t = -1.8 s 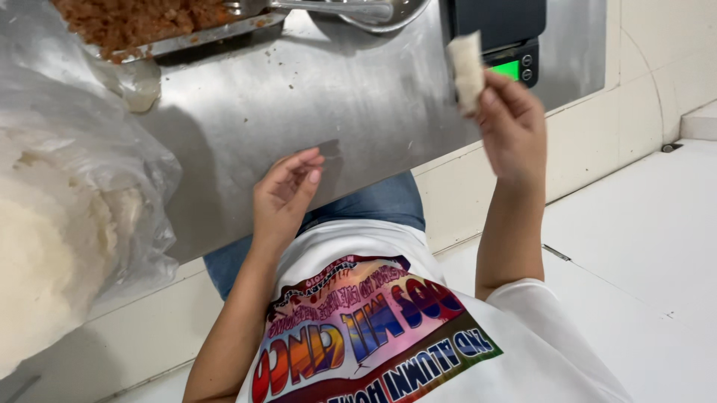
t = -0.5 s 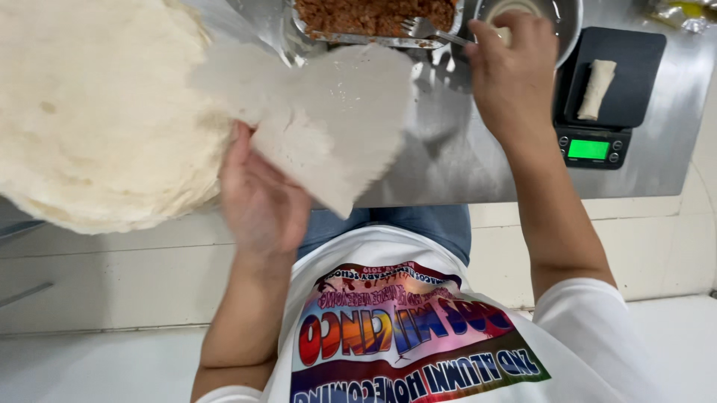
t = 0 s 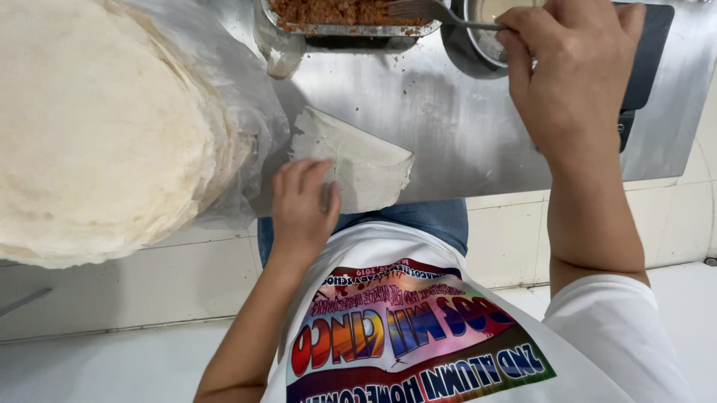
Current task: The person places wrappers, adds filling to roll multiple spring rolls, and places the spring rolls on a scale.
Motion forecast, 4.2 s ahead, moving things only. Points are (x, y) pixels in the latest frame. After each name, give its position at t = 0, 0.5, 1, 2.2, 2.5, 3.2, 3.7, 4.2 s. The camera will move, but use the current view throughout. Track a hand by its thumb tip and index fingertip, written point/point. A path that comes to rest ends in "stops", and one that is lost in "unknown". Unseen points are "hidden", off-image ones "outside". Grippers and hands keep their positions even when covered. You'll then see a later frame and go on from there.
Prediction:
metal fork: (470, 25) (408, 10) (402, 16) (413, 98) (415, 115) (471, 128) (465, 55) (465, 55)
thin wrapper / spring roll: (353, 162) (356, 162) (356, 160) (364, 141) (364, 141) (364, 141) (359, 129) (358, 124)
left hand: (332, 185)/(332, 165) (386, 152)/(378, 150) (388, 146)/(394, 134) (363, 203)/(363, 199) (366, 206)/(363, 199) (367, 202)/(366, 200) (353, 157)/(348, 147) (376, 153)/(372, 147)
right hand: (507, 30)/(502, 26) (460, 18)/(431, 13) (443, 20)/(417, 15) unknown

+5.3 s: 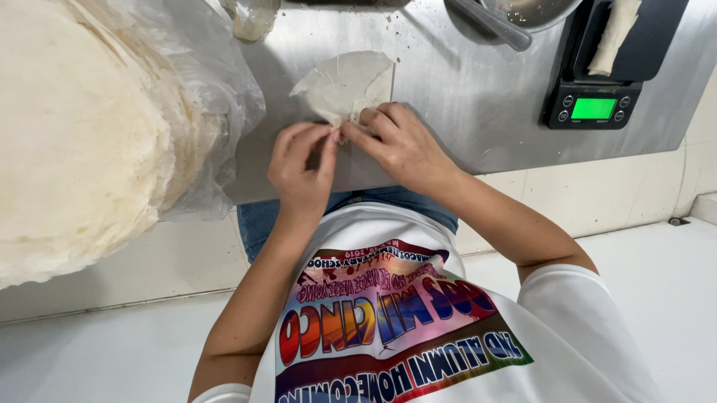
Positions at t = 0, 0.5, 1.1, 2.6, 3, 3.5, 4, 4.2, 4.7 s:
thin wrapper / spring roll: (350, 95) (356, 97) (360, 87) (349, 80) (351, 82) (368, 129) (356, 124) (347, 108) (340, 122)
left hand: (334, 132)/(328, 128) (356, 138)/(355, 136) (352, 115)/(355, 96) (346, 85)/(331, 71) (330, 109)/(321, 79) (371, 128)/(376, 113) (357, 122)/(362, 96) (346, 106)/(353, 75) (331, 141)/(321, 122)
right hand: (356, 135)/(344, 125) (371, 133)/(360, 124) (363, 115)/(362, 104) (374, 76)/(365, 76) (355, 91)/(348, 70) (508, 52)/(525, 39) (521, 62)/(521, 28) (402, 115)/(368, 101) (357, 127)/(351, 128)

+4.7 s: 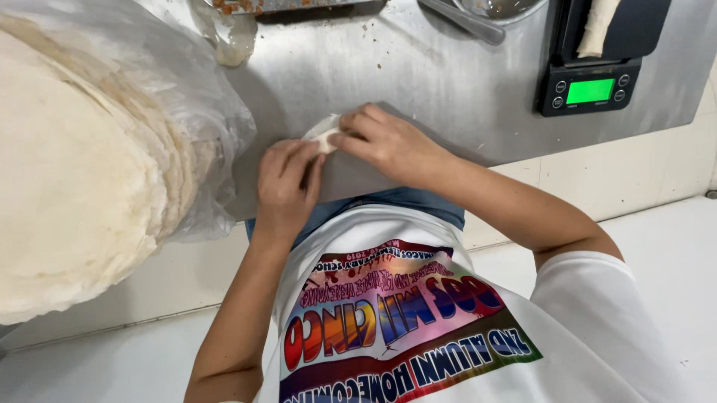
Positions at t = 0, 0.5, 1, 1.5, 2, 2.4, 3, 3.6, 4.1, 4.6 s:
thin wrapper / spring roll: (325, 135) (319, 132) (412, 154) (611, 12) (602, 27) stops
thin round wrapper: hidden hidden hidden hidden outside (351, 203) (338, 126) (350, 132) (357, 128) (358, 128)
left hand: (320, 153)/(308, 137) (317, 140)/(310, 122) (364, 163)/(371, 137) (156, 177)/(11, 166) outside (205, 250)/(215, 211) (295, 192)/(281, 167) (297, 191)/(277, 164) (316, 190)/(296, 164) (310, 182)/(294, 161)
right hand: (341, 139)/(336, 140) (321, 134)/(318, 123) (436, 156)/(414, 136) (611, 44)/(616, 21) (487, 88)/(519, 32) (433, 174)/(421, 170) (387, 200)/(358, 189) (366, 199)/(363, 196) (310, 187)/(310, 176) (346, 163)/(342, 171)

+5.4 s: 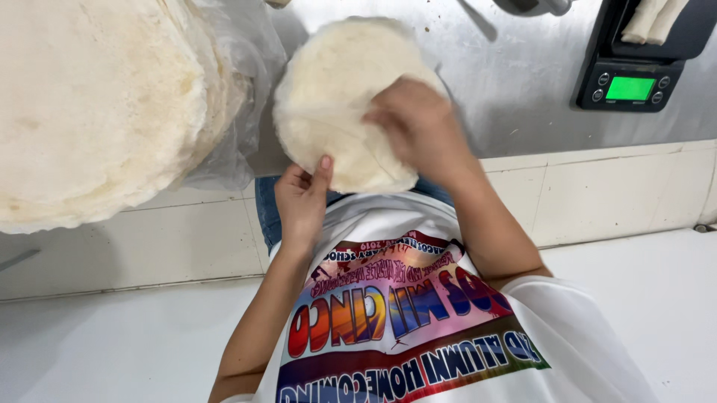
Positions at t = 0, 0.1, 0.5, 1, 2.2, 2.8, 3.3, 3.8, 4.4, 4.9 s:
thin round wrapper: (356, 106) (369, 119) (389, 97) (393, 131) (406, 115) (377, 93) (371, 90) (373, 81) (375, 85) (371, 93)
small bunch of round wrappers: hidden hidden hidden hidden (7, 41) outside stops
left hand: (323, 160)/(324, 167) (354, 162)/(347, 164) (339, 148)/(334, 143) (351, 107)/(354, 119) outside (332, 127)/(325, 111) (344, 163)/(321, 131) (338, 162)/(321, 138) (349, 162)/(333, 135) (339, 154)/(337, 146)
right hand: (366, 113)/(368, 111) (379, 108)/(386, 99) (355, 142)/(355, 128) (406, 134)/(403, 107) (440, 103)/(440, 93) (372, 109)/(364, 78) (355, 158)/(348, 139) (353, 158)/(345, 146) (348, 155)/(348, 150) (346, 154)/(341, 153)

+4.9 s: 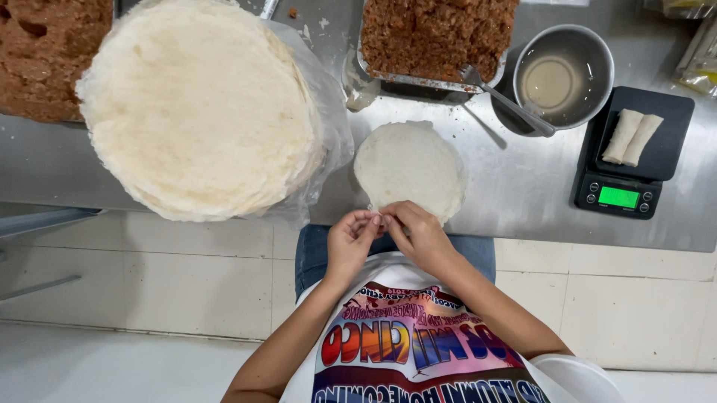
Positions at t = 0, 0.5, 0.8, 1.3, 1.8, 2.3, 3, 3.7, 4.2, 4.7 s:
thin round wrapper: (410, 175) (409, 179) (409, 179) (423, 185) (431, 180) (428, 182) (421, 192) (414, 200) (430, 207) (447, 169)
thin round wrapper: hidden hidden hidden hidden hidden hidden hidden hidden (377, 188) (413, 166)
left hand: (378, 218)/(376, 213) (382, 224)/(382, 221) (384, 220)/(377, 223) (373, 216)/(370, 210) (385, 204)/(385, 203) (386, 191)/(381, 188) (379, 181)/(382, 172) (364, 207)/(367, 204) (356, 161)/(359, 164) (404, 175)/(403, 172)
right hand: (386, 215)/(381, 214) (389, 216)/(388, 219) (394, 211)/(391, 217) (416, 194)/(425, 203) (395, 198)/(393, 185) (414, 193)/(411, 191) (417, 175)/(419, 166) (414, 186)/(412, 183) (436, 180)/(438, 178) (423, 185)/(440, 178)

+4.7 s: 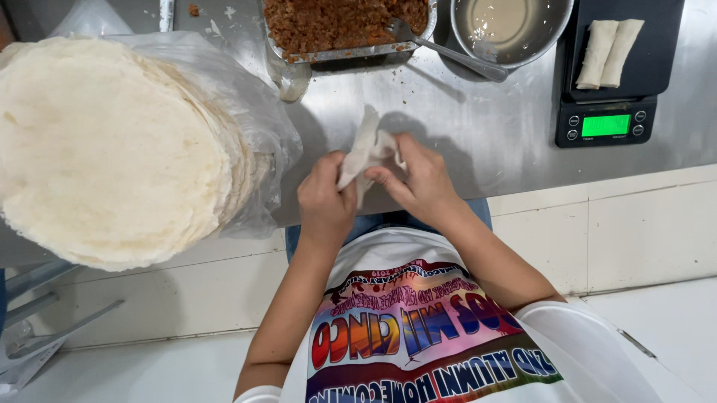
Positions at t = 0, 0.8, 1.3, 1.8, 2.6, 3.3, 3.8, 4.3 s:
metal fork: (447, 53) (447, 53) (469, 22) (415, 29) (438, 27) (422, 165) (445, 114) (474, 49)
thin round wrapper: (384, 151) (424, 171) (356, 141) (356, 141) (356, 141) (356, 141) (351, 154) (346, 144)
thin round wrapper: (356, 151) (105, 120) stops
left hand: (349, 163)/(347, 160) (161, 139)/(43, 122) (348, 162)/(348, 148) (400, 175)/(393, 172) (395, 201)/(378, 191) (386, 210)/(376, 197) (369, 179)/(363, 177) (352, 178)/(343, 177)
right hand: (369, 170)/(389, 157) (417, 166)/(397, 133) (523, 33)/(503, 17) (469, 17)/(430, 23) (464, 23)/(443, 24) (453, 158)/(431, 158) (416, 101)/(413, 92) (391, 169)/(384, 165)

